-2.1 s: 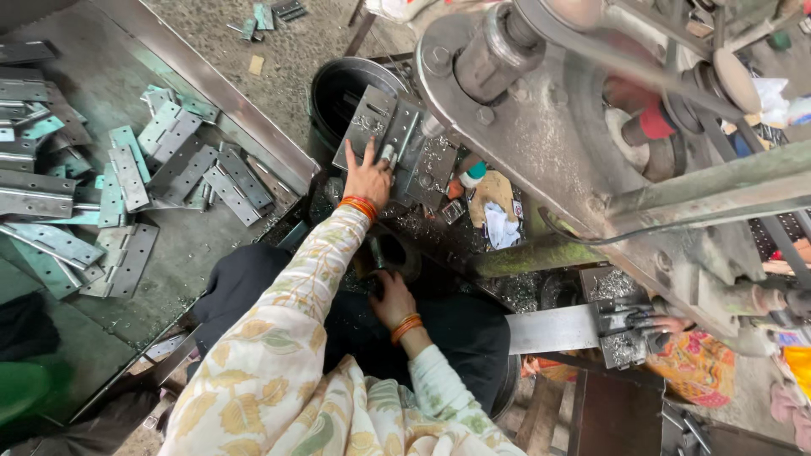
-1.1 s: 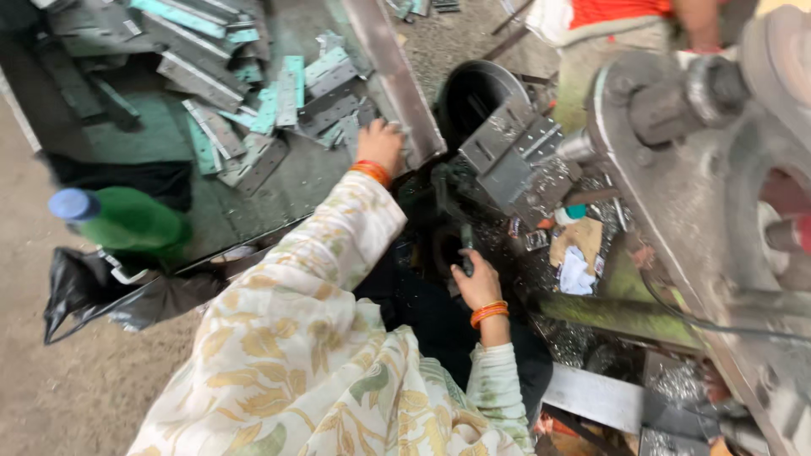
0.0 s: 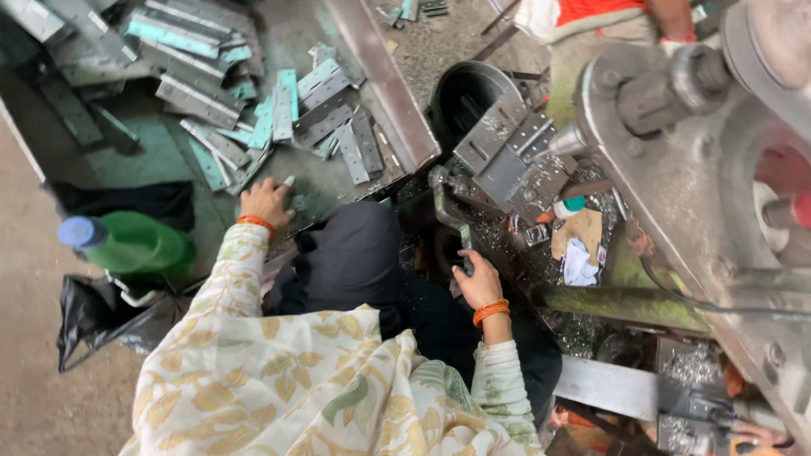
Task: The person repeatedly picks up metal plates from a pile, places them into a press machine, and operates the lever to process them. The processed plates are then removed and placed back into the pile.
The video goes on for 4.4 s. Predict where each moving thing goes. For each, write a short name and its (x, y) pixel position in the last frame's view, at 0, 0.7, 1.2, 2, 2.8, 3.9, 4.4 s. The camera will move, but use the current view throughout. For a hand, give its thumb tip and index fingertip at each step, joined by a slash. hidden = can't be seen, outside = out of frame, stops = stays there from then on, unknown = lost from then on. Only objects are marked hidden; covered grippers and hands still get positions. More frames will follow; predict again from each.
metal press lever with black grip: (466, 263) (458, 257) (465, 253) (452, 257) (445, 270) (449, 261) (454, 256)
steel hinge plate: (257, 172) (390, 133) (521, 151) (516, 150) (519, 143) stops
left hand: (292, 213)/(287, 189) (385, 149)/(383, 120) (478, 191)/(488, 180) (481, 186)/(476, 178) (490, 169)/(494, 162) (489, 167)/(497, 152) (491, 173)/(498, 159)
right hand: (454, 267)/(460, 250) (445, 270)/(452, 251) (449, 269)/(461, 247) (445, 273)/(455, 253) (429, 283)/(442, 262) (433, 276)/(447, 254) (444, 270)/(453, 247)

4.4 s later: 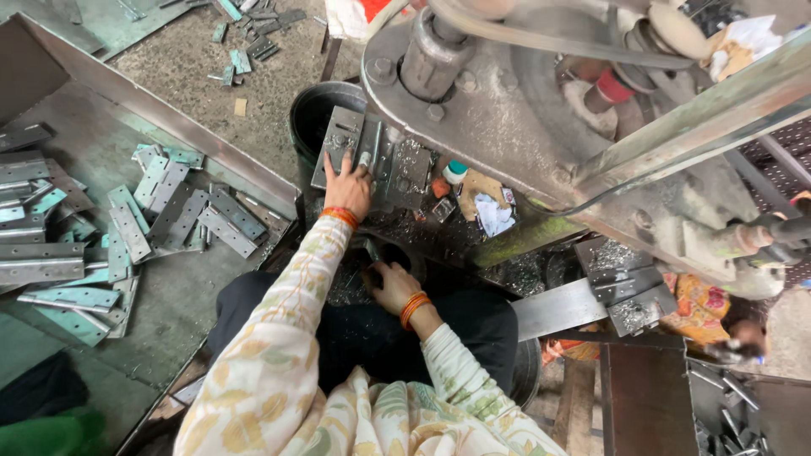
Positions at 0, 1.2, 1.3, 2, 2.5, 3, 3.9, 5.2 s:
metal press lever with black grip: (376, 274) (396, 291) (396, 291) (383, 273) (379, 275) (379, 292) (380, 274) (388, 268)
steel hinge plate: (375, 144) (387, 215) (391, 208) (373, 174) (373, 172) (374, 168) (376, 146) (383, 134)
left hand: (369, 183)/(370, 167) (359, 208)/(351, 200) (357, 200)/(352, 189) (360, 213)/(357, 201) (363, 214)/(363, 198) (369, 208)/(363, 195) (368, 174)/(367, 166) (302, 198)/(297, 179)
right hand: (375, 290)/(374, 265) (401, 231)/(409, 211) (408, 222)/(416, 208) (377, 285)/(383, 254) (377, 285)/(380, 260) (374, 310)/(378, 283) (379, 290)/(382, 265) (380, 280)/(381, 260)

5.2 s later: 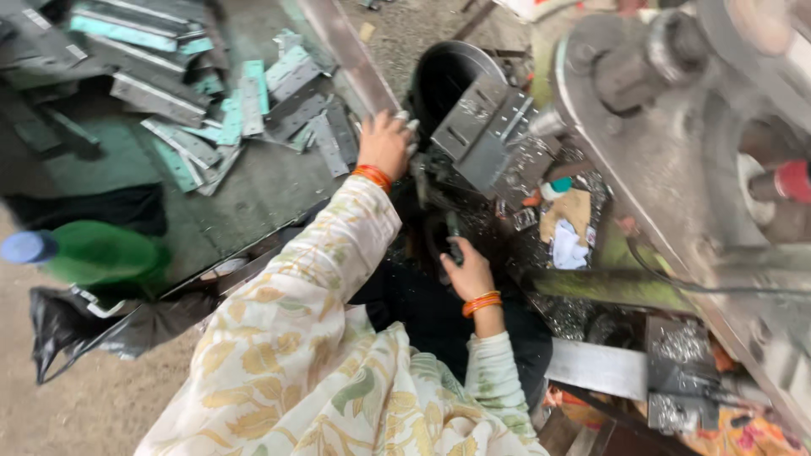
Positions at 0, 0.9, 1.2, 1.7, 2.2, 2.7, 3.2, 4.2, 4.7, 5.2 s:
metal press lever with black grip: (455, 251) (457, 255) (456, 249) (452, 255) (447, 255) (448, 248) (450, 245) (436, 273) (442, 262) (432, 272)
steel hinge plate: (251, 101) (234, 106) (237, 106) (235, 99) (239, 108) (390, 142) (495, 160) (509, 160) (510, 152) (512, 145)
left hand: (407, 147)/(411, 127) (263, 131)/(243, 111) (242, 139)/(224, 120) (252, 131)/(227, 107) (245, 130)/(206, 98) (346, 149)/(336, 114) (452, 187)/(462, 156) (451, 183)/(475, 169) (466, 176)/(470, 165) (470, 171)/(472, 161)
right hand: (443, 258)/(452, 240) (444, 259)/(450, 242) (443, 254)/(450, 236) (440, 261)/(448, 242) (435, 262)/(444, 244) (435, 258)/(444, 241) (437, 260)/(448, 239) (425, 283)/(438, 263) (430, 275)/(445, 252) (417, 289)/(431, 269)

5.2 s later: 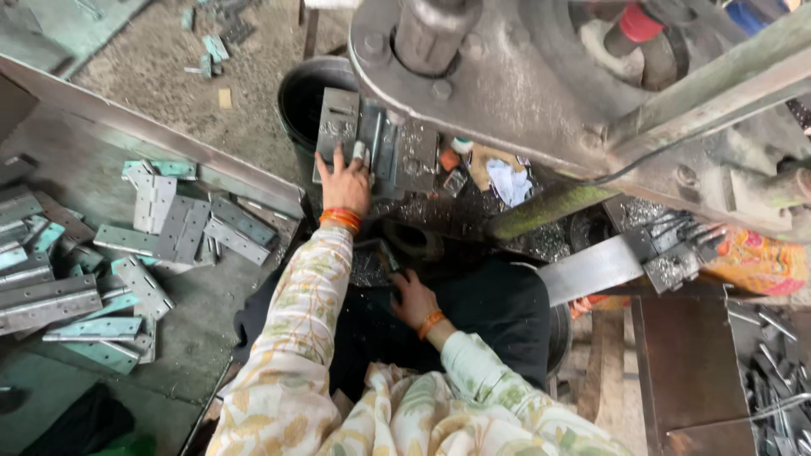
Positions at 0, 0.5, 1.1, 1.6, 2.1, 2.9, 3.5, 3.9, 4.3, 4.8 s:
metal press lever with black grip: (395, 284) (399, 281) (396, 287) (392, 265) (395, 278) (392, 262) (420, 273) (420, 273) (400, 263) (399, 266)
steel hinge plate: (375, 142) (379, 136) (376, 140) (374, 132) (377, 121) (375, 174) (408, 184) (374, 161) (374, 152) (370, 146)
left hand: (364, 180)/(362, 169) (372, 166)/(374, 150) (371, 177)/(370, 159) (372, 171)/(369, 147) (371, 150)/(368, 134) (365, 208)/(363, 194) (374, 179)/(372, 168) (383, 186)/(368, 169) (376, 198)/(373, 173) (373, 180)/(366, 160)
right hand: (393, 308)/(393, 282) (395, 292)/(396, 267) (395, 303)/(395, 276) (393, 282)/(394, 256) (393, 300)/(392, 275) (392, 276)/(391, 251) (424, 198)/(430, 187) (394, 208)/(391, 186) (401, 283)/(402, 249) (402, 287)/(398, 258)

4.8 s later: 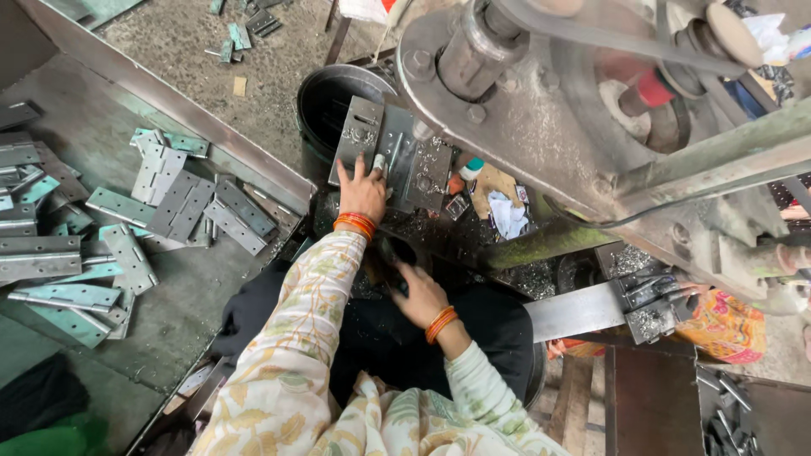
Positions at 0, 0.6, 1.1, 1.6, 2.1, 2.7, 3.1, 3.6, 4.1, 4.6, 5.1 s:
metal press lever with black grip: (397, 276) (392, 277) (397, 276) (393, 297) (399, 287) (393, 305) (389, 286) (381, 264) (385, 250) stops
steel hinge plate: (394, 156) (391, 146) (398, 140) (400, 145) (400, 140) (410, 139) (384, 131) stops
steel hinge plate: (236, 227) (236, 227) (236, 227) (236, 227) (236, 227) (236, 227) (236, 227) (236, 227) (236, 227) (228, 222) (220, 217)
left hand: (388, 189)/(384, 169) (383, 175)/(383, 165) (385, 182)/(386, 168) (381, 184)/(387, 171) (396, 186)/(389, 166) (390, 182)/(390, 162) (349, 203)/(342, 174) (298, 269)/(285, 260) (277, 234)/(277, 236) (218, 171)/(220, 157) (235, 260)/(222, 242)
right hand: (396, 297)/(398, 268) (390, 295)/(393, 267) (389, 287)/(393, 262) (390, 312)/(390, 284) (395, 301)/(398, 273) (387, 308)/(390, 280) (384, 301)/(386, 271) (386, 282)/(380, 247) (389, 270)/(382, 237) (391, 266)/(383, 232) (394, 266)/(388, 233)

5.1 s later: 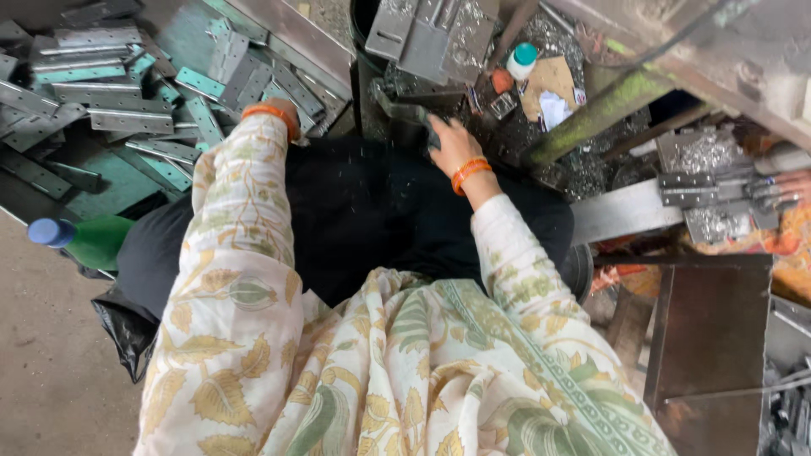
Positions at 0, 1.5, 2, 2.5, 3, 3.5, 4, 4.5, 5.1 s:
metal press lever with black grip: (432, 129) (432, 144) (431, 139) (423, 178) (417, 184) (422, 172) (424, 168) (421, 175) (423, 147)
steel hinge plate: (285, 101) (312, 56) (432, 30) (437, 38) (431, 33) (439, 32) (440, 26) (442, 11) (423, 55)
left hand: (295, 138)/(285, 124) (324, 78)/(292, 58) (417, 93)/(428, 68) (423, 86)/(425, 71) (418, 65)/(418, 49) (429, 61)/(431, 50) (426, 62)/(427, 52) (430, 35)/(428, 23) (407, 99)/(409, 81)
right hand: (435, 151)/(431, 116) (425, 155)/(429, 122) (424, 155)/(433, 120) (412, 190)/(418, 163) (408, 197)/(411, 170) (416, 182)/(424, 159) (417, 182)/(427, 156) (414, 192)/(417, 168) (416, 157)/(423, 138)

